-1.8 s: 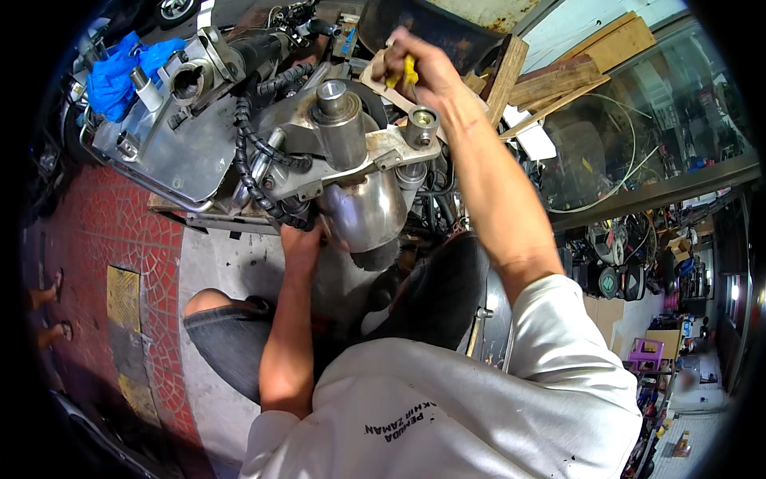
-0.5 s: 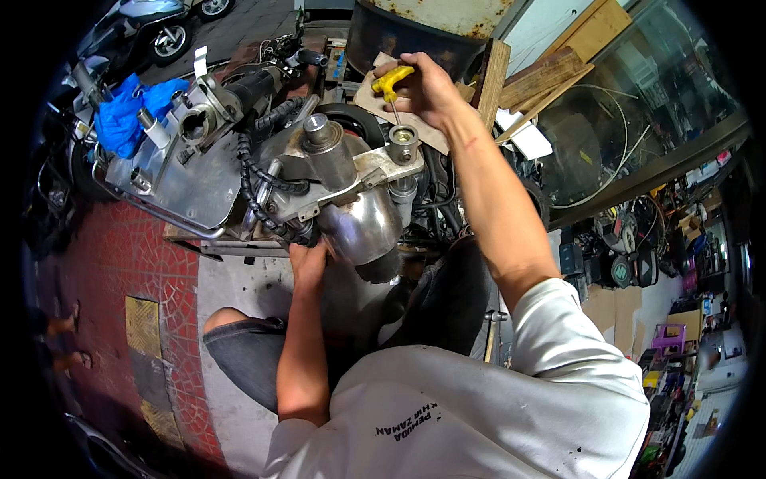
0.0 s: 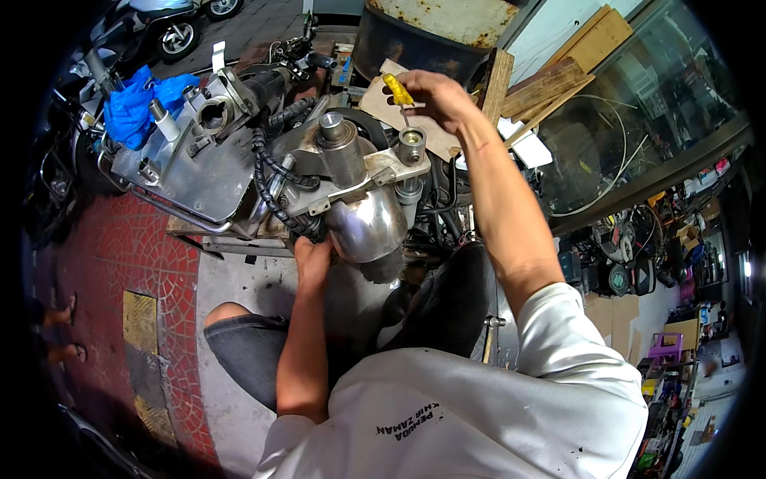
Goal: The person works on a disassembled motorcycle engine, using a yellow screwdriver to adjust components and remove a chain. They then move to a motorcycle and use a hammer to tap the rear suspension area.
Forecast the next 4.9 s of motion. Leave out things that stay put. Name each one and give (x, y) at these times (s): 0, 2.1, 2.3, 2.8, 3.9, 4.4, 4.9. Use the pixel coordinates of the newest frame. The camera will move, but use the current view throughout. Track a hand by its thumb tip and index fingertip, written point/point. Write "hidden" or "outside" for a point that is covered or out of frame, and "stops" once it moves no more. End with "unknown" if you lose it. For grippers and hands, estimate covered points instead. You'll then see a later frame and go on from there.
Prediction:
yellow T-handle hex key: (399, 93) (387, 103) (375, 104) (384, 93) (342, 107) (335, 107) (417, 205)
small knobby wheel with silver fork legs: (383, 263) (379, 257) (375, 259) (377, 259) (357, 245) (343, 239) (366, 249)
left hand: (327, 230)/(330, 232) (333, 224)/(338, 233) (328, 227)/(332, 237) (329, 228)/(332, 235) (305, 244)/(306, 237) (300, 250)/(302, 244) (309, 233)/(307, 229)
right hand: (402, 75)/(387, 82) (391, 73)/(374, 76) (382, 75)/(366, 86) (388, 79)/(370, 79) (387, 71)/(366, 88) (389, 87)/(365, 76) (428, 199)/(426, 196)

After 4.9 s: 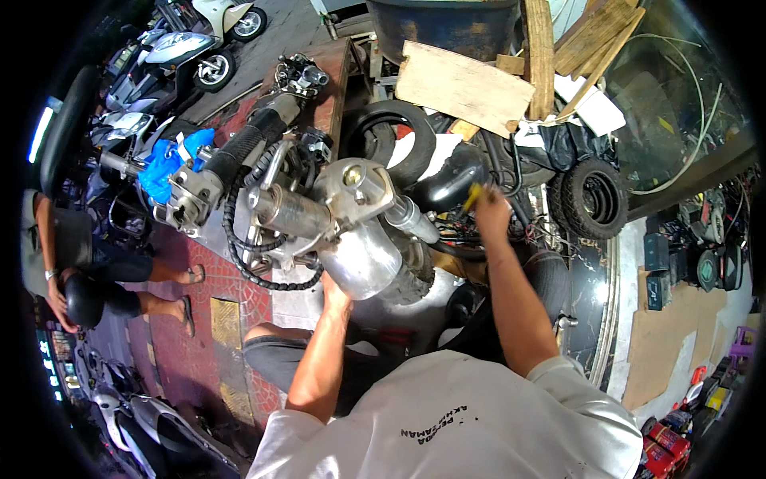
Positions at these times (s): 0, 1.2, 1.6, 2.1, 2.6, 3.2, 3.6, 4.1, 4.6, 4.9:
yellow T-handle hex key: (473, 196) hidden hidden hidden hidden (402, 309) stops
small knobby wheel with silver fork legs: (407, 257) (422, 292) (422, 293) (414, 295) (443, 297) (456, 287) (465, 275) (514, 214) (496, 220) (512, 204)
left hand: (343, 251)/(346, 243) (398, 286)/(400, 291) (397, 287)/(398, 290) (397, 301)/(400, 300) (417, 295)/(415, 296) (429, 260)/(415, 263) (423, 255)/(422, 250) (477, 226)/(476, 225) (405, 318)/(404, 303) (301, 307)/(302, 289)
right hand: (478, 192)/(477, 187) (454, 243)/(446, 259) (452, 246)/(443, 254) (438, 255)/(432, 266) (480, 257)/(467, 268) (511, 249)/(494, 255) (519, 243)/(503, 248) (563, 206)/(547, 201) (540, 197)/(530, 203) (547, 169)/(541, 176)

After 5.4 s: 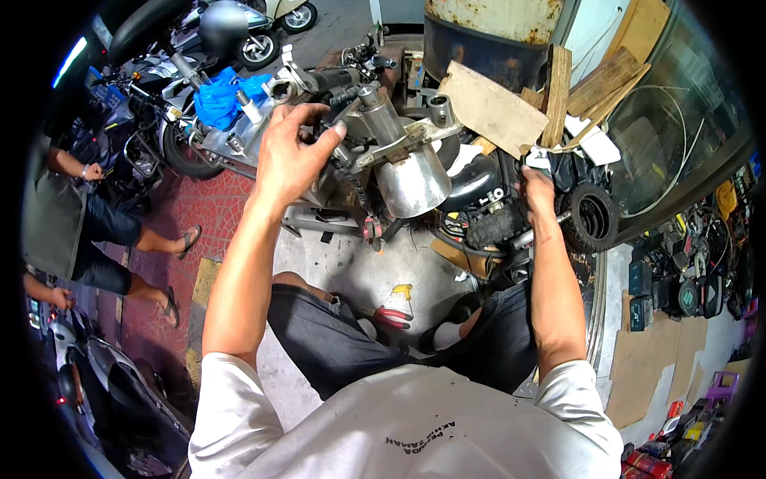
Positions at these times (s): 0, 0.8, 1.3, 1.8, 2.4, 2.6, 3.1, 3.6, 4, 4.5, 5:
small knobby wheel with silver fork legs: (496, 225) (515, 214) stops
steel steering yoke with polished fender: (401, 151) (401, 151) (401, 152) (401, 169) (395, 159) stops
left hand: (333, 133)/(319, 109) (282, 148)/(282, 113) (303, 145)/(315, 144) (309, 148)/(326, 156) (335, 149)/(340, 156) (338, 150)/(339, 160) (339, 151)/(339, 160) (332, 155)/(331, 159) (299, 151)/(308, 160) (306, 145)/(308, 162) (315, 160)/(310, 159)
right hand: (523, 168)/(519, 174) (461, 158)/(466, 159) (411, 189)/(443, 154) (462, 146)/(469, 139) (442, 136)/(454, 119) (479, 107)/(469, 99) (461, 99)/(438, 101) (481, 107)/(462, 115) (470, 143)/(467, 145) (468, 156)/(467, 149) (434, 163)/(452, 138)

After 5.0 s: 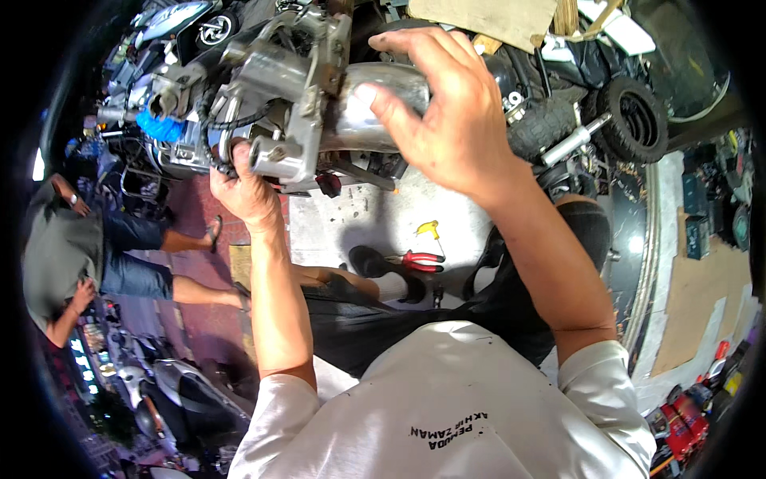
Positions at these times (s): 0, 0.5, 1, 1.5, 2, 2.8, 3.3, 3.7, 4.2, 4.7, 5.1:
steel steering yoke with polished fender: (329, 98) (342, 113) (339, 106) (332, 109) (328, 108) (332, 102) (330, 104) (341, 103) (328, 109) (337, 110) (336, 101)
left hand: (241, 145)/(243, 142) (302, 143)/(266, 122) (308, 150)/(261, 126) (305, 151)/(258, 122) (306, 147)/(252, 117) (311, 139)/(245, 112) (307, 137)/(243, 115) (301, 137)/(252, 112) (284, 133)/(263, 123) (289, 144)/(272, 129) (293, 188)/(275, 161)
right hand: (370, 97)/(388, 47) (354, 84)/(382, 37) (414, 78)/(421, 68) (354, 215)/(367, 195) (369, 226)/(399, 171) (377, 203)/(410, 167) (343, 242)/(372, 209) (265, 39)/(278, 16) (284, 44)/(289, 5) (290, 34)/outside (308, 43)/(308, 17)

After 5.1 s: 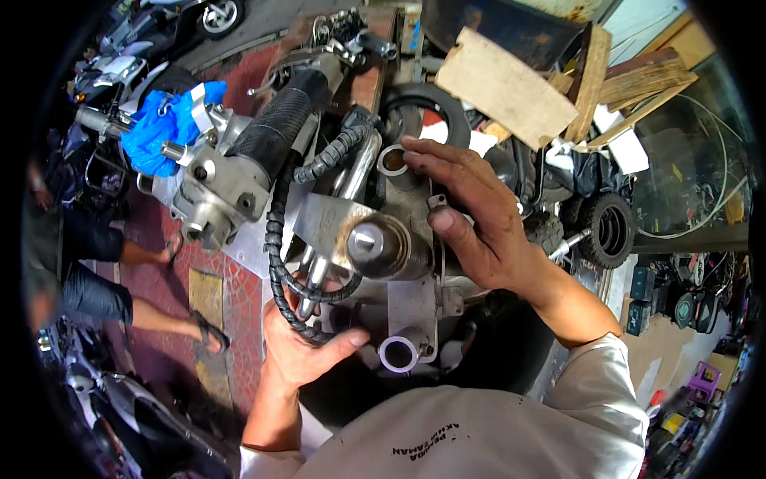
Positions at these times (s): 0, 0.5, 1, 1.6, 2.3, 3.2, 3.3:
left hand: (363, 336)/(330, 290) (341, 338)/(297, 299) (230, 335)/(230, 341) (618, 395)/(617, 400) (650, 343)/(647, 348) (689, 367)/(684, 371) (691, 368)/(685, 372)
right hand: (433, 221)/(422, 158) (574, 332)/(573, 322) outside outside outside (669, 456)/(665, 457) (670, 453)/(667, 454)

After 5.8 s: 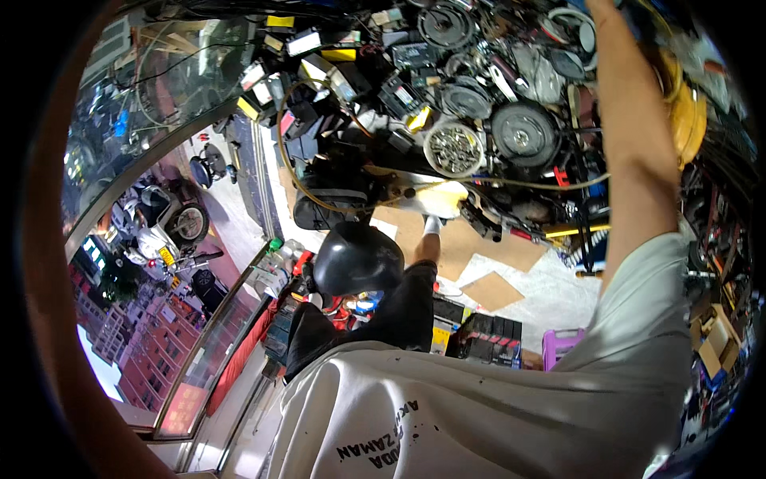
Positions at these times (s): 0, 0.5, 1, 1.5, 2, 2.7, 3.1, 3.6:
long yellowish air hose: (491, 182) (491, 182) (499, 205) (437, 254) (151, 436) (63, 256) hidden (69, 373)
right hand: outside (525, 219)/(529, 207) (525, 203)/(532, 202) (488, 297)/(511, 296) outside (271, 397)/(290, 383) (364, 472)/(373, 445) (274, 392)/(296, 369)

